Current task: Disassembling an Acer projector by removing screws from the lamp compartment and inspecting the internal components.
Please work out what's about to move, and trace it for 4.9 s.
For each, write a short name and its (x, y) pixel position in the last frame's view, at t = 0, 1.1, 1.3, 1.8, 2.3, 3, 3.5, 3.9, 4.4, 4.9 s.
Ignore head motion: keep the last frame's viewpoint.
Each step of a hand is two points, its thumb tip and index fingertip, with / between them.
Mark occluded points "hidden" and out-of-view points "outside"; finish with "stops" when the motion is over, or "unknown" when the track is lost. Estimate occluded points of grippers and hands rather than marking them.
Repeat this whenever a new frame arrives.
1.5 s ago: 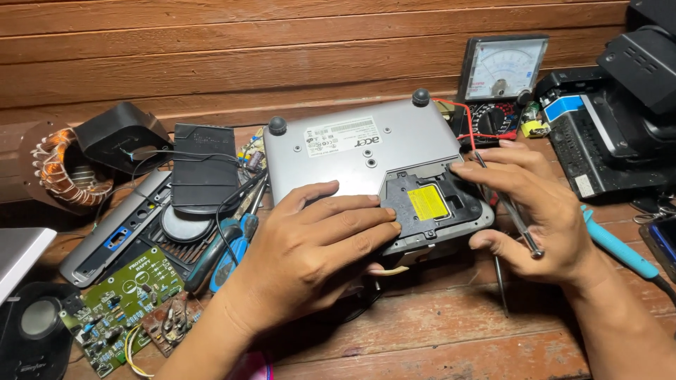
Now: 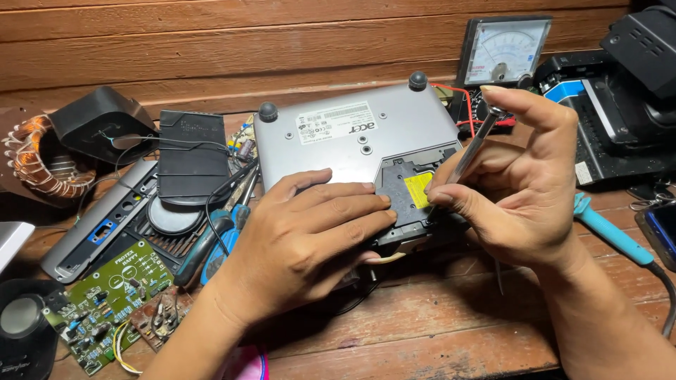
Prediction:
thin silver precision screwdriver: (465, 160) (454, 192) (463, 190) (465, 187) (471, 198) (477, 169) (433, 104) (434, 109) (426, 117) (420, 118)
left hand: (374, 246)/(390, 219) (378, 255)/(400, 226) (376, 253)/(398, 222) (375, 250)/(397, 221) (375, 250)/(398, 221) (377, 249)/(394, 219) (375, 247)/(392, 220) (378, 249)/(392, 222) (379, 248)/(393, 220) (355, 266)/(370, 221)
right hand: (437, 192)/(493, 99) (444, 209)/(487, 154) (449, 208)/(505, 148) (457, 207)/(514, 151) (459, 211)/(526, 171) (457, 185)/(539, 134) (415, 117)/(453, 51) (417, 121)/(458, 56) (422, 125)/(447, 68) (411, 120)/(431, 74)

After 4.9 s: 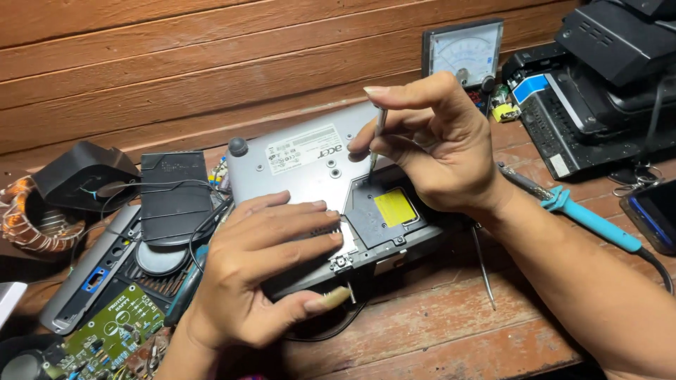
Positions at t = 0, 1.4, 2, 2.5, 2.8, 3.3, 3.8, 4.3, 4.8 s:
left hand: (324, 296)/(339, 246) (308, 238)/(322, 224) stops
right hand: (370, 143)/(378, 100) (368, 156)/(380, 111) (367, 154)/(395, 107) (366, 150)/(392, 103) (372, 152)/(389, 106) (362, 149)/(408, 101) (374, 159)/(413, 111) (368, 156)/(415, 111) (367, 153)/(403, 97)

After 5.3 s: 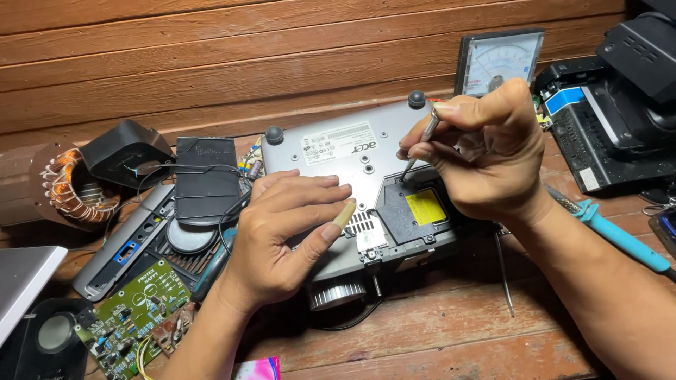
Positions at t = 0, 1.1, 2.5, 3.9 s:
thin silver precision screwdriver: (421, 142) (521, 133) (473, 202) (471, 224)
left hand: (339, 225)/(353, 214) (342, 232)/(353, 207) (371, 264)/(393, 229) (370, 272)/(401, 244)
right hand: (410, 151)/(455, 117) (515, 119)/(579, 71) (459, 244)/(456, 214) (457, 239)/(429, 212)

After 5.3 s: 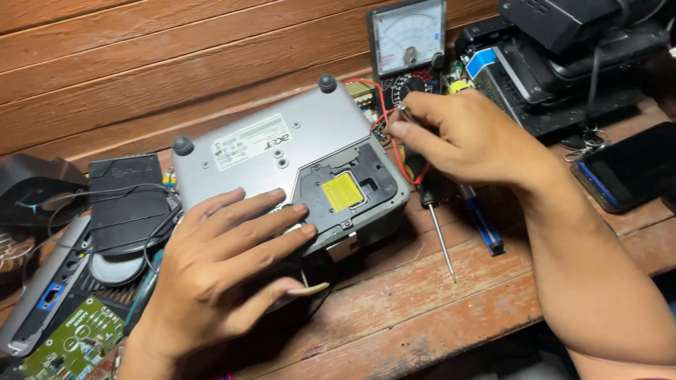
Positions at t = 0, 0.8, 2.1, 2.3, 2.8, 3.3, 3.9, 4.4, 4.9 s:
thin silver precision screwdriver: (405, 112) (436, 141) (447, 103) (445, 109) (449, 126) hidden hidden (481, 178) (481, 178)
screwdriver with black and yellow handle: (428, 201) (428, 201) (428, 201) (428, 201) (428, 201) (428, 201) (431, 201) (466, 108) (519, 109)
left hand: (299, 279)/(311, 237) (216, 195)/(191, 143) (207, 194)/(170, 149) (209, 193)/(170, 151) (211, 193)/(169, 150) (219, 196)/(172, 152) (213, 195)/(174, 151) (209, 196)/(168, 154) (208, 195)/(169, 152)
right hand: (394, 128)/(433, 137) (431, 162)/(436, 141) (452, 105)/(426, 100) (436, 115)/(431, 104) (448, 132)/(449, 127) (453, 145)/(461, 137) (402, 168)/(416, 132) (462, 54)/(480, 55) (479, 44)/(503, 59)

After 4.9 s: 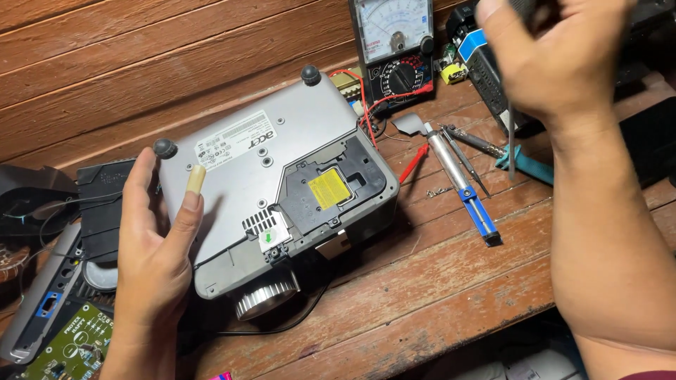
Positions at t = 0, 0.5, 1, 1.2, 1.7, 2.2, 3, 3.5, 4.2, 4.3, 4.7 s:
silver Acer projector: (275, 185) (275, 185) (275, 185) (275, 185) (276, 187) (270, 186) (264, 200) (286, 196) stops
screwdriver with black and yellow handle: (511, 90) (480, 161) (480, 168) (478, 166) hidden hidden (408, 157) stops
left hand: (190, 196)/(150, 154) (192, 195)/(150, 152) (193, 196)/(151, 153) (192, 197)/(151, 153) (185, 187)/(181, 154) (187, 195)/(165, 144) (192, 212)/(150, 133) (193, 229)/(140, 132) stops
right hand: (468, 22)/(494, 37) (433, 127)/(430, 107) (427, 145)/(425, 116) (420, 133)/(426, 105) (368, 153)/(362, 117) (358, 169)/(368, 160) (416, 190)/(387, 157) (413, 186)/(387, 150) (414, 182)/(386, 151) (413, 181)/(385, 150) (408, 184)/(380, 154)

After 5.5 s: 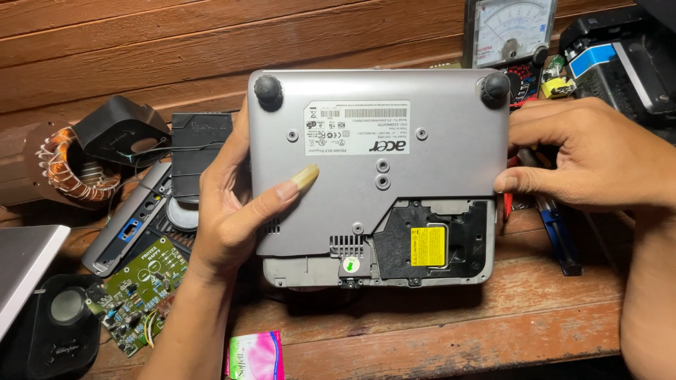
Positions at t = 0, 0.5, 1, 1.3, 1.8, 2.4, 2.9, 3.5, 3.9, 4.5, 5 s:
silver Acer projector: (377, 177) (377, 176) (371, 173) (366, 173) (360, 172) (366, 172) (361, 174) (357, 170) stops
red multimeter probe with lead: (508, 198) (508, 198) (523, 162) (542, 150) (506, 133) (498, 174) stops
left hand: (300, 183)/(264, 87) (302, 179)/(266, 86) (300, 167)/(283, 94) (305, 164)/(292, 99) (289, 152)/(286, 113) (282, 144)/(287, 112) (276, 144)/(284, 115) stops
right hand: (498, 184)/(475, 155) (498, 179)/(480, 155) (501, 126)/(490, 101) (492, 130)/(484, 70) (481, 143)/(464, 90) (499, 126)/(501, 77) (509, 199)/(514, 181) (534, 215)/(535, 198) (550, 209)/(549, 192) (510, 200)/(521, 192) (531, 186)/(537, 174)

